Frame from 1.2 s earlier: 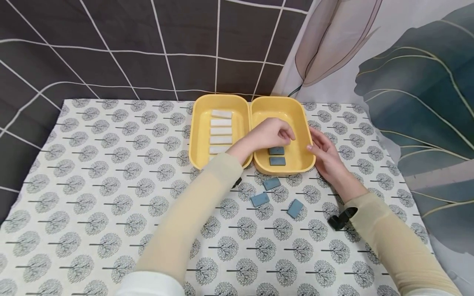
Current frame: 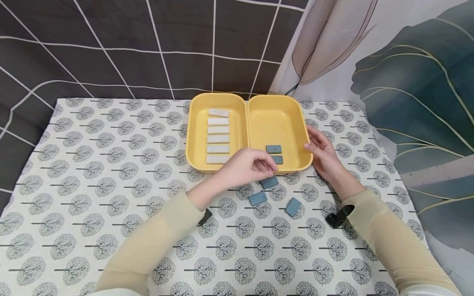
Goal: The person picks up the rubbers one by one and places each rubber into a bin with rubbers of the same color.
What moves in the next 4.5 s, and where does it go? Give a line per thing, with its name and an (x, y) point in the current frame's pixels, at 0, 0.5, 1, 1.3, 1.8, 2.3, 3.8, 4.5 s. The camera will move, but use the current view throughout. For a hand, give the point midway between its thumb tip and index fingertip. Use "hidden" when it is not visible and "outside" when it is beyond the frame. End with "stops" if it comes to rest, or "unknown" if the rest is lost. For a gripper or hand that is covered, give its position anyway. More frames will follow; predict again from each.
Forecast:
blue-grey rubber: (258, 198) (258, 198) (258, 198) (259, 199) (259, 198) (261, 197) (266, 197) (274, 167)
left hand: (278, 173) (272, 186) (268, 195) (266, 197) (265, 197) (266, 198) (271, 197) (279, 167)

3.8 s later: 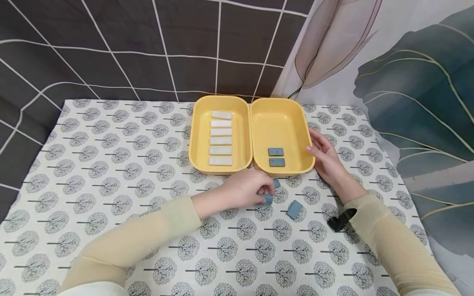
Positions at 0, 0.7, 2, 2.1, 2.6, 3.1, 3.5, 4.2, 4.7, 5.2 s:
blue-grey rubber: (267, 199) (276, 169) (272, 140) (272, 140) (272, 139) (273, 140) stops
left hand: (272, 200) (281, 169) (279, 137) stops

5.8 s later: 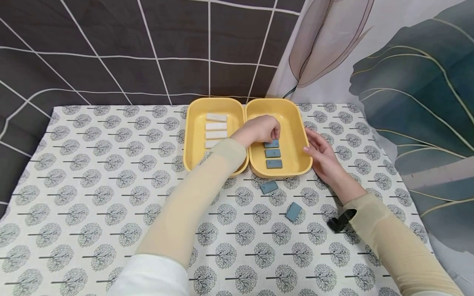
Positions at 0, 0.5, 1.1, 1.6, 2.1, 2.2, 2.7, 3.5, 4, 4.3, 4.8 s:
left hand: (277, 139) (281, 133) (283, 133) (284, 142) (278, 161) (276, 163) (272, 187) (269, 193) (270, 189) (273, 188) (274, 190)

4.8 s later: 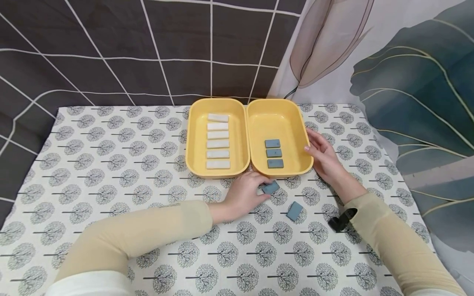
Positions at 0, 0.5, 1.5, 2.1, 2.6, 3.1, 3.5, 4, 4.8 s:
blue-grey rubber: (270, 187) (273, 190) (270, 194) (272, 196) (277, 188) (276, 168) (273, 152) (271, 134) (272, 124)
left hand: (275, 189) (276, 191) (273, 195) (274, 195) (279, 187) (278, 166) (275, 149) (271, 131) (275, 121)

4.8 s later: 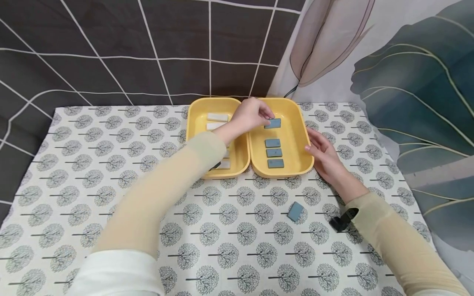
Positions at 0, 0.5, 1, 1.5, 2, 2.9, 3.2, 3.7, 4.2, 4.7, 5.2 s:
blue-grey rubber: (273, 123) (274, 127) (273, 130) (271, 134) stops
left hand: (275, 120) (277, 123) (274, 124) (271, 129) (272, 127) (273, 131) (274, 131) (275, 130) (277, 124) (284, 126) (290, 143)

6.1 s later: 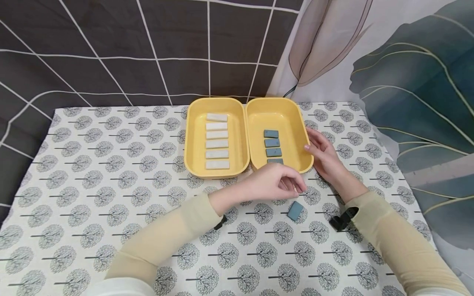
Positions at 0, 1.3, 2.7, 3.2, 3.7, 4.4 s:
blue-grey rubber: (295, 211) (296, 210) (295, 209) (293, 210) (288, 209) (283, 202)
left hand: (305, 194) (304, 215) (303, 214) (301, 214) (294, 211) (285, 201)

